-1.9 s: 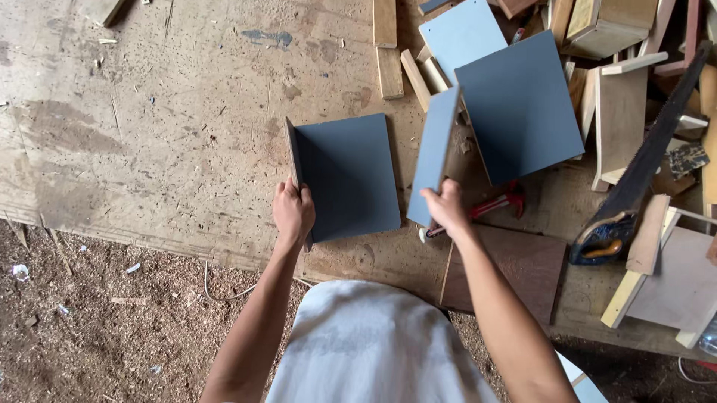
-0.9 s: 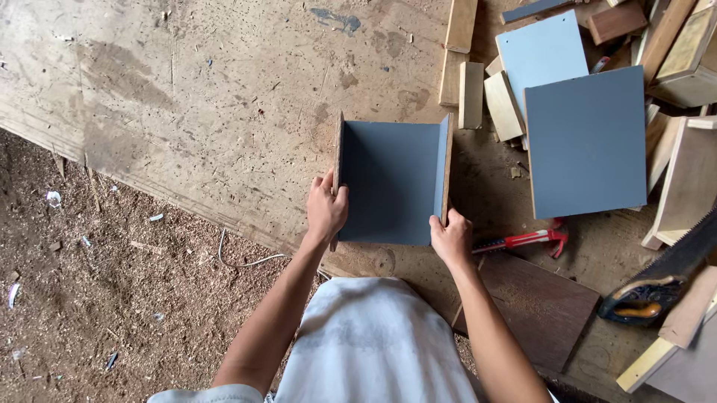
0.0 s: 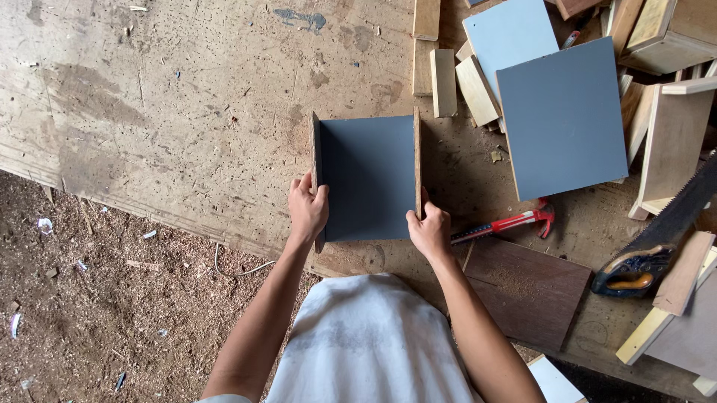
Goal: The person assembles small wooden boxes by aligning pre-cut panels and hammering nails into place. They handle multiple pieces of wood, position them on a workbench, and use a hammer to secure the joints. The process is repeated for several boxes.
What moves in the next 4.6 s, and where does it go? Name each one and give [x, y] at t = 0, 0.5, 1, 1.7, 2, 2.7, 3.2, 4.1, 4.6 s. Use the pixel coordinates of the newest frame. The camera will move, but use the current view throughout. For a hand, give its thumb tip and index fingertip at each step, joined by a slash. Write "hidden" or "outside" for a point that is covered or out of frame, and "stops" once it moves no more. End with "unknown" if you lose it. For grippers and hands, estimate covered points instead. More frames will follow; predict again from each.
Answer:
L-shaped grey and brown wooden box assembly: [360, 179] [363, 181] [359, 178] [355, 180] [351, 163] [417, 192] [404, 189] [390, 178] [384, 176]
narrow grey-blue wooden panel: [418, 174] [428, 178] [446, 168] [458, 157] stops
left hand: [322, 187]/[316, 172] [326, 143]/[304, 127] [320, 162]/[314, 153] [315, 189]/[304, 156] [318, 172]/[318, 131] [369, 248]/[364, 157] [369, 249]/[350, 156] [383, 191]/[359, 137] [360, 163]/[357, 135]
right hand: [413, 210]/[418, 220] [425, 212]/[426, 214] [451, 199]/[457, 213] [401, 208]/[403, 205] [404, 186]/[387, 191] [459, 188]/[452, 182] [452, 208]/[449, 220] [505, 196]/[495, 187] [391, 144]/[389, 138]

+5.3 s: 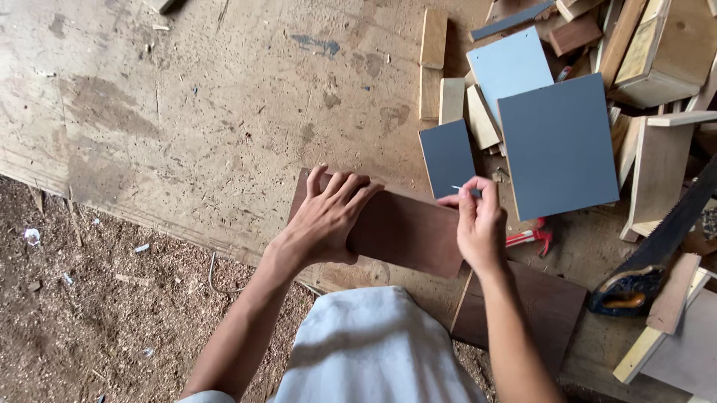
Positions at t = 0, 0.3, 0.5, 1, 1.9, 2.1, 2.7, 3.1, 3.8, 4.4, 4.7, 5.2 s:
L-shaped grey and brown wooden box assembly: [383, 223] [365, 218] [383, 202] [382, 184] [335, 157] [334, 157] [344, 165] [340, 162] [333, 164] stops
red claw hammer: [514, 240] [514, 240] [514, 240] [514, 240] [514, 240] [514, 240] [514, 240] [503, 234] [519, 257] [481, 226] [440, 206] [422, 203]
small metal nail: [457, 187] [439, 204] [436, 212] [429, 230] [401, 187] [382, 175] [368, 166] [347, 156] [340, 166] [348, 171] stops
left hand: [350, 262]/[378, 179] [331, 242]/[384, 167] [354, 198]/[344, 118] [377, 216]/[379, 206] [333, 183]/[318, 139] [344, 177]/[345, 158] [364, 172]/[365, 165] [345, 162]/[347, 158] [335, 170]/[334, 167] [344, 174]/[344, 169] stops
right hand: [464, 187]/[466, 188] [442, 203]/[446, 202] [439, 217]/[443, 216] [431, 231]/[431, 228] [404, 194]/[403, 187] [384, 178]/[382, 174] [388, 185]/[388, 173] [497, 229]/[525, 230] [517, 245]/[517, 246] [461, 228]/[464, 205] [416, 211]/[419, 198] [404, 209]/[411, 190]

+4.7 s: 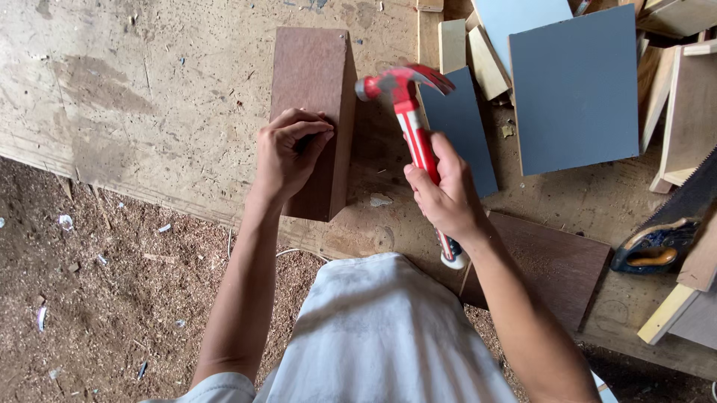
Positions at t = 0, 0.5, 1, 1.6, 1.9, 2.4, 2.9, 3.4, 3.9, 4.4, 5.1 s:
L-shaped grey and brown wooden box assembly: [313, 124] [316, 122] [317, 121] [308, 127] [306, 127] [305, 127] [306, 126] [306, 126] [316, 125] [315, 127] [298, 128]
red claw hammer: [423, 154] [401, 151] [401, 148] [397, 155] [370, 174] [354, 185] [364, 188] [368, 185] [375, 185] [381, 190] [395, 189]
left hand: [329, 132]/[331, 124] [331, 131]/[333, 123] [332, 130]/[333, 122] [330, 138]/[331, 131] [329, 138]/[330, 132] [327, 142]/[330, 133] [327, 140]/[328, 133] [327, 140]/[330, 132] [338, 143]/[341, 136] [337, 141]/[341, 135] [329, 146]/[294, 99]
right hand: [406, 168]/[410, 154] [391, 165]/[400, 144] [393, 162]/[399, 147] [397, 158]/[407, 159] [377, 181]/[382, 166] [365, 188]/[371, 168] [371, 193]/[376, 179] [377, 194]/[380, 176] [381, 189]/[388, 180] [385, 194]/[392, 187] [395, 190]/[403, 194]

